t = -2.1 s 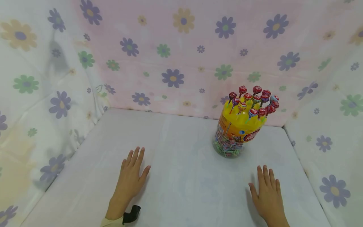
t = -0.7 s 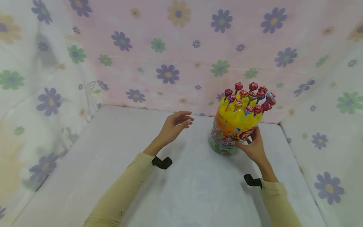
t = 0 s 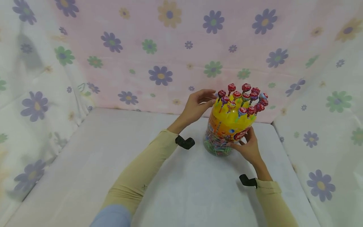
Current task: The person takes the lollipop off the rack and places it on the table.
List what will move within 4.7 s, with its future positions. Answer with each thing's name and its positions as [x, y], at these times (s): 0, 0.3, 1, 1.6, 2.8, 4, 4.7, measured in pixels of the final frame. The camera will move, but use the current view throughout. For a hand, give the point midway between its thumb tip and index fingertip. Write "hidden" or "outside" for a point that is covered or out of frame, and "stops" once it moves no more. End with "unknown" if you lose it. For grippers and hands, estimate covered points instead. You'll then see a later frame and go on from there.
dark red lollipop with green stick: [222, 95] [222, 94] [220, 93] [208, 92] [184, 121] [181, 124] [181, 125]
left hand: [212, 97] [215, 97] [216, 94] [205, 95] [181, 123] [178, 125] [176, 125]

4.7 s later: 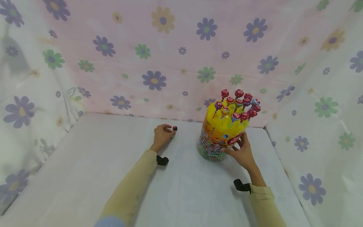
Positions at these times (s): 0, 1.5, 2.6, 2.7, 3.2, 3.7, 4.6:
purple lollipop with red stick: [218, 106] [218, 106] [219, 106] [218, 106] [218, 106] [218, 102] [203, 109]
left hand: [170, 130] [204, 118] [213, 107] [213, 108] [213, 108] [213, 104] [199, 111]

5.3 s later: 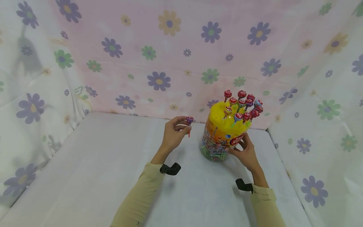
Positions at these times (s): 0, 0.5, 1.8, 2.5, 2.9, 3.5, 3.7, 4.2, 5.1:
purple lollipop with red stick: [190, 120] [177, 130] [172, 128] stops
left hand: [186, 122] [173, 131] [168, 130] [168, 130] [166, 131] [177, 128] [184, 124] [204, 120] [224, 113]

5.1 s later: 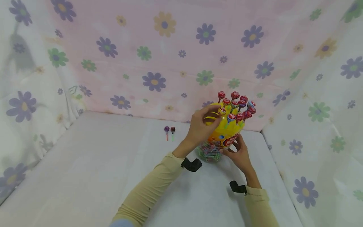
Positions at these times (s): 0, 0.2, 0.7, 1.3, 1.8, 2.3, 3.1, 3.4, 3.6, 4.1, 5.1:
orange lollipop with yellow stick: [222, 112] [221, 112] [222, 112] [222, 111] [221, 99] [217, 106] [169, 131] [161, 131] stops
left hand: [218, 113] [217, 114] [218, 113] [217, 113] [216, 101] [211, 109] [167, 132] [159, 132] [156, 131] stops

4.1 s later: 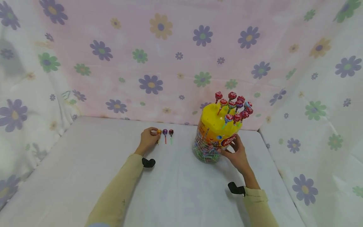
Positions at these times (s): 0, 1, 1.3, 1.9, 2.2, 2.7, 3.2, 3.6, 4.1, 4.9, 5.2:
red lollipop with yellow stick: [218, 96] [218, 96] [218, 96] [218, 96] [218, 96] [218, 96] [218, 96] [219, 96] [219, 96] [208, 99] [205, 105]
left hand: [155, 133] [155, 132] [158, 131] [172, 127] [182, 117] [201, 108] [212, 100] [215, 98] [215, 98] [205, 100] [201, 108]

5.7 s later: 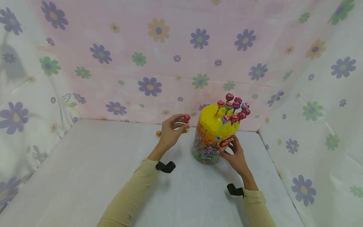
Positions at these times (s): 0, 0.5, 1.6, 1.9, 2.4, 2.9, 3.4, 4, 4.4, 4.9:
red lollipop with yellow stick: [186, 119] [164, 129] [153, 132] stops
left hand: [184, 121] [161, 131] [148, 133] [149, 134] [148, 134] [145, 135] [148, 134] [177, 124] [197, 119] [208, 112]

